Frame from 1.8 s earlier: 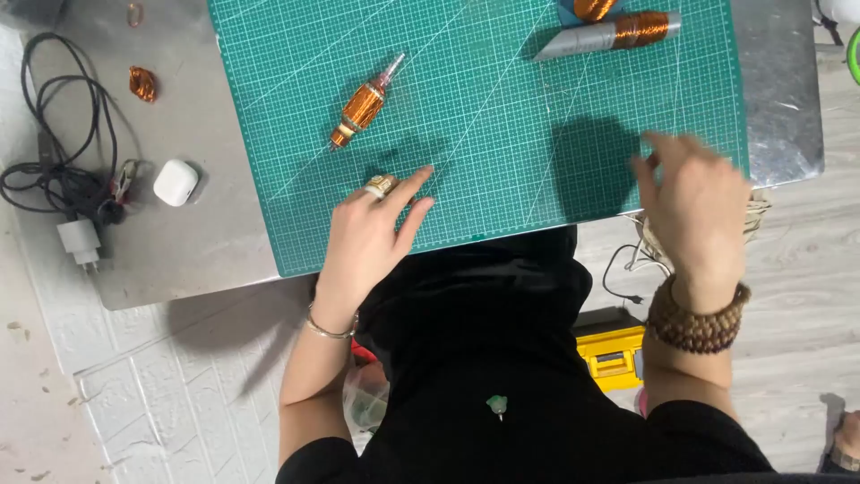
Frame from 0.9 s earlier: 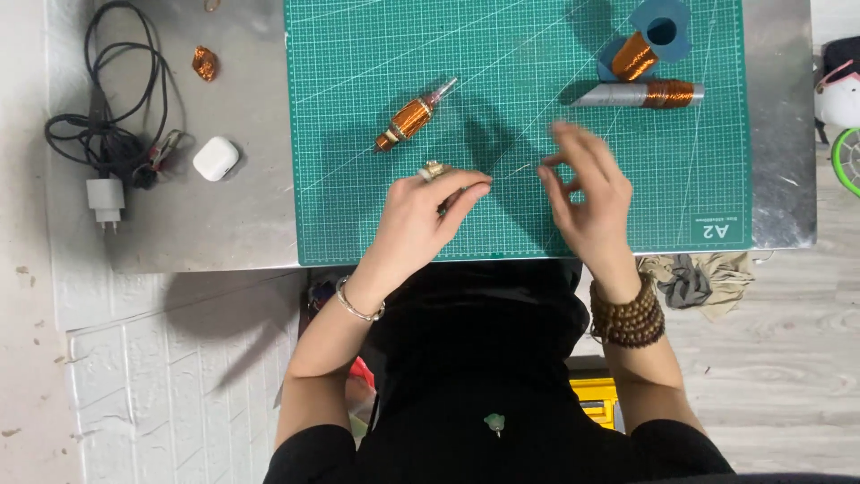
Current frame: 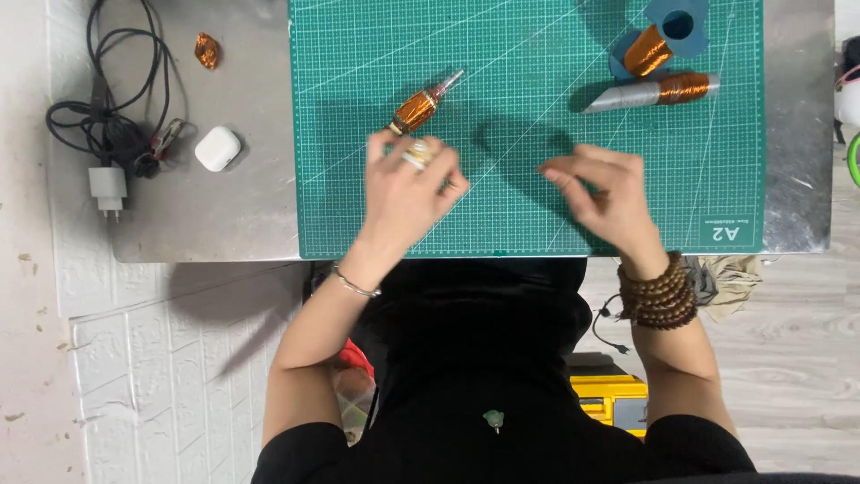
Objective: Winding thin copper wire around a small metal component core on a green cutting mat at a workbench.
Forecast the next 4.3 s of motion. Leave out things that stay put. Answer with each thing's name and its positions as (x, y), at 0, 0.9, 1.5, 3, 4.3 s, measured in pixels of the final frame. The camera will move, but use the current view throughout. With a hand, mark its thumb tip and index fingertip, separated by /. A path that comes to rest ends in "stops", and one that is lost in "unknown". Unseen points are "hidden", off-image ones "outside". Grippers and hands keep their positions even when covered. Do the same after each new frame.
thin copper wire strand: (508, 175) (547, 162) (576, 152) (505, 155) (537, 169)
left hand: (451, 159)/(450, 169) (133, 169)/(132, 164) (569, 160)/(569, 154) (479, 135)/(480, 141) (481, 147)/(484, 143)
right hand: (546, 173)/(541, 173) (677, 108)/(661, 111) (584, 154)/(580, 156) (772, 365)/(776, 371) (799, 252)/(795, 248)

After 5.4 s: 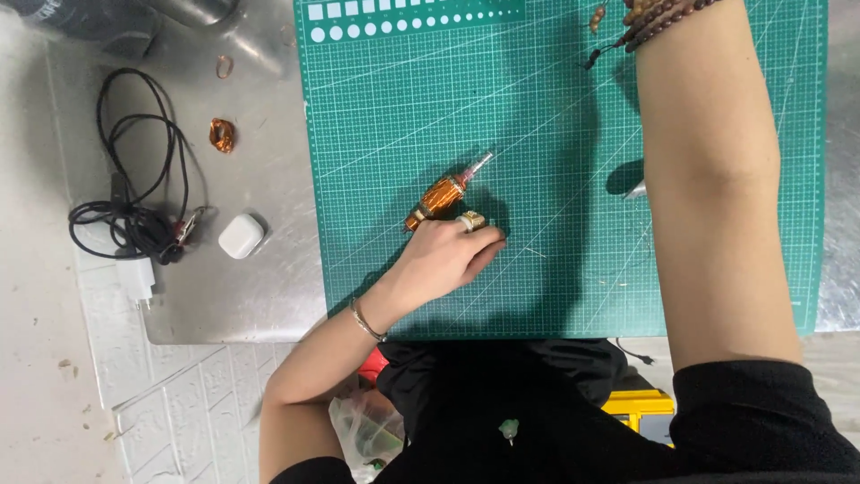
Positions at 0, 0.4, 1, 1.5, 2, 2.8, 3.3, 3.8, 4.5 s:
thin copper wire strand: (532, 250) (520, 233) (499, 203) (492, 199) (489, 171) (489, 164) (506, 157) (491, 166) (495, 143)
left hand: (498, 242)/(494, 243) (497, 244)/(500, 240) (408, 237)/(407, 242) (486, 209)/(478, 203) (445, 162)/(441, 168) (474, 167)/(470, 170) (491, 166)/(491, 173) (480, 168)/(480, 175) (477, 155)/(478, 151)

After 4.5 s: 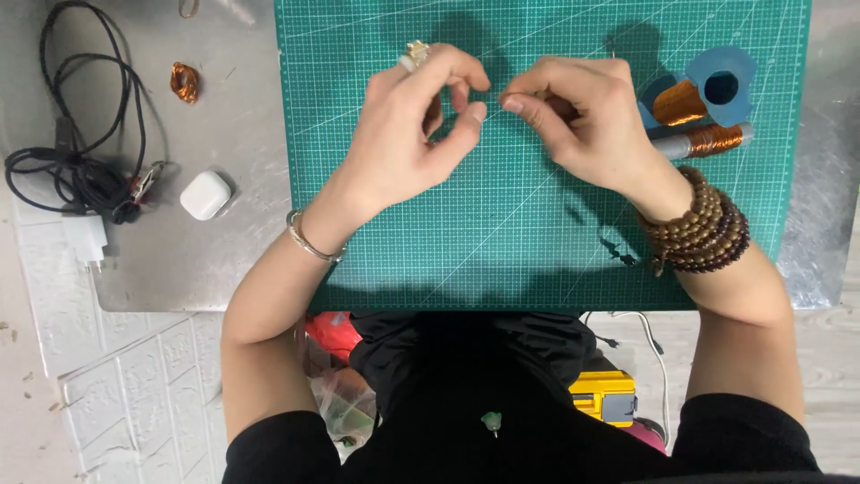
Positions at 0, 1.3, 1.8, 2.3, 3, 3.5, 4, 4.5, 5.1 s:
copper-wound motor armature: hidden (469, 117) (466, 131) (466, 129) (510, 194) (507, 223) (481, 100) (472, 101) (471, 104)
thin copper wire strand: (494, 94) (525, 95) (505, 108) (500, 111) hidden hidden hidden (502, 60) (493, 73)
left hand: (476, 102)/(478, 97) (478, 114)/(478, 102) (491, 135)/(487, 120) (493, 136)/(488, 118) (369, 94)/(409, 146) (520, 263)/(530, 210) (486, 111)/(494, 103) (482, 107)/(481, 68) (481, 107)/(469, 57)
right hand: (506, 95)/(510, 103) (544, 95)/(549, 103) (517, 113)/(525, 109) (508, 108)/(518, 109) (514, 75)/(519, 80) (508, 85)/(518, 93) (571, 46)/(571, 54) (511, 75)/(516, 70) (508, 72)/(511, 71)

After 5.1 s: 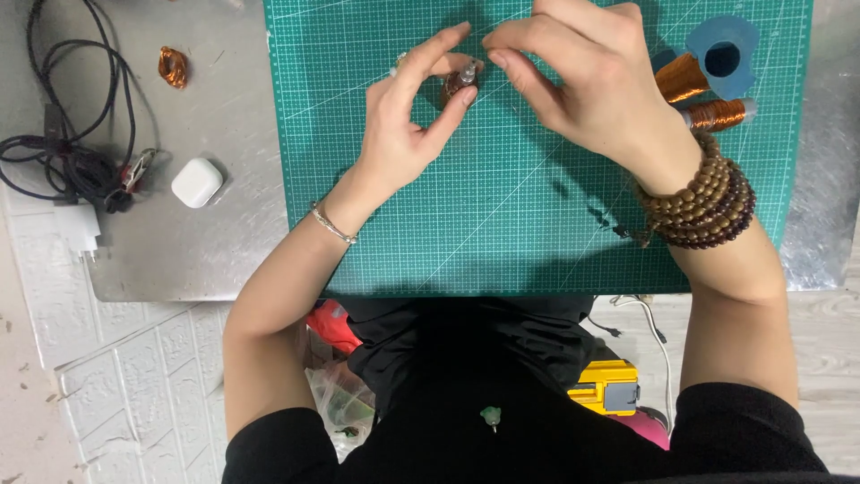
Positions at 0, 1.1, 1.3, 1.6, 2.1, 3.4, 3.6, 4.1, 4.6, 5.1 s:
copper-wound motor armature: (461, 83) (460, 83) (459, 83) (459, 83) (463, 95) hidden hidden (460, 106) (457, 103) (455, 101)
thin copper wire strand: (481, 47) (481, 53) (479, 53) (478, 54) (476, 59) (473, 79) (473, 79) (469, 94) (463, 128) (461, 130)
left hand: (471, 87)/(457, 33) (477, 90)/(459, 39) (476, 89)/(458, 38) (477, 90)/(459, 40) (461, 85)/(464, 53) (477, 98)/(472, 89) (478, 98)/(473, 90) (465, 89)/(460, 82) (466, 82)/(455, 73) (469, 80)/(451, 68)
right hand: (496, 46)/(499, 45) (494, 49)/(501, 47) (491, 50)/(497, 46) (493, 50)/(499, 47) (488, 57)/(490, 55) (476, 71)/(474, 73) (475, 72)/(471, 72) (477, 69)/(474, 71) (478, 82)/(472, 82) (480, 76)/(469, 72)

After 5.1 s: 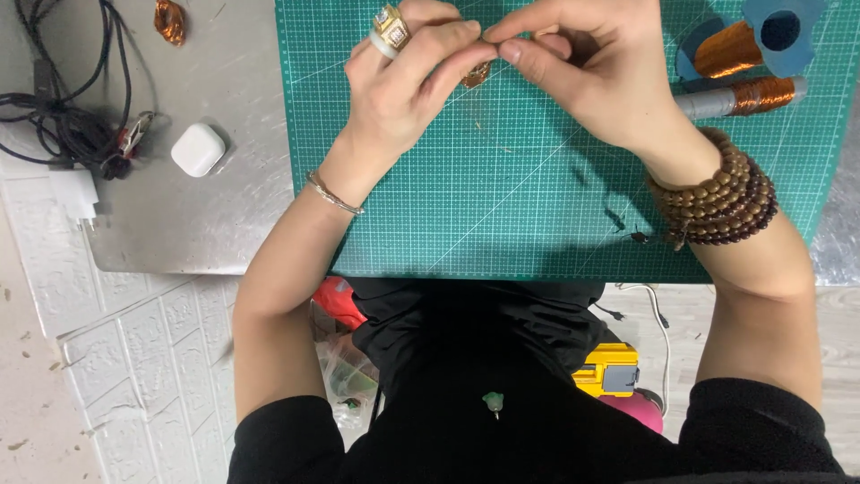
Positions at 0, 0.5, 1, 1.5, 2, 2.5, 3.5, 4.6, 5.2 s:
left hand: (491, 47)/(473, 33) (475, 45)/(481, 31) (482, 49)/(478, 42) (482, 50)/(478, 38) (480, 59)/(472, 45) (476, 47)/(471, 43) (482, 50)/(472, 37) (485, 62)/(484, 54) (486, 63)/(484, 52)
right hand: (504, 44)/(492, 38) (498, 44)/(498, 39) (495, 51)/(496, 45) (497, 55)/(494, 49) (492, 59)/(490, 55) (497, 54)/(491, 50) (498, 57)/(489, 48) (495, 53)/(499, 50) (486, 60)/(487, 63)

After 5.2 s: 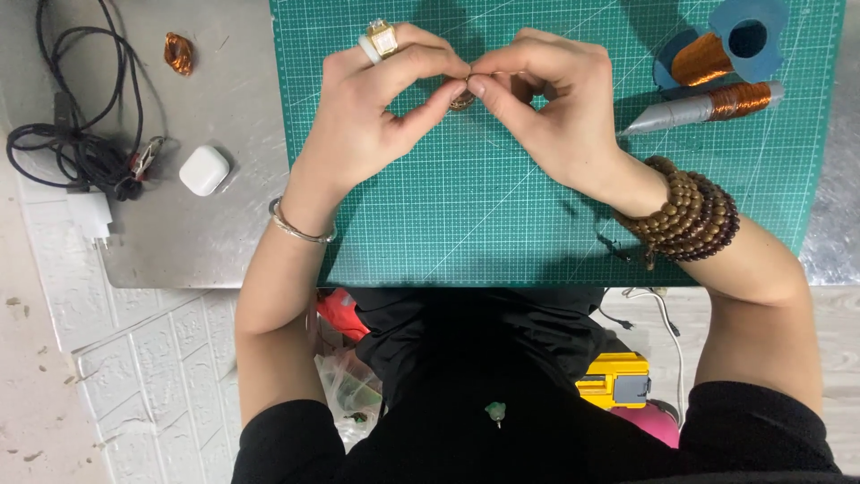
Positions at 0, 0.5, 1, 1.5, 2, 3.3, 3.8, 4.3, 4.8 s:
left hand: (466, 80)/(465, 70) (463, 74)/(465, 75) (446, 73)/(444, 76) (453, 58)/(448, 62) (463, 79)/(460, 68) (464, 102)/(456, 92) (459, 100)/(456, 91) (450, 90)/(450, 86) (466, 88)/(458, 86)
right hand: (469, 77)/(470, 79) (470, 83)/(464, 78) (474, 92)/(460, 72) (474, 92)/(464, 72) (473, 87)/(464, 72) (475, 64)/(462, 59) (474, 69)/(460, 69) (472, 75)/(456, 70) (475, 52)/(478, 63)

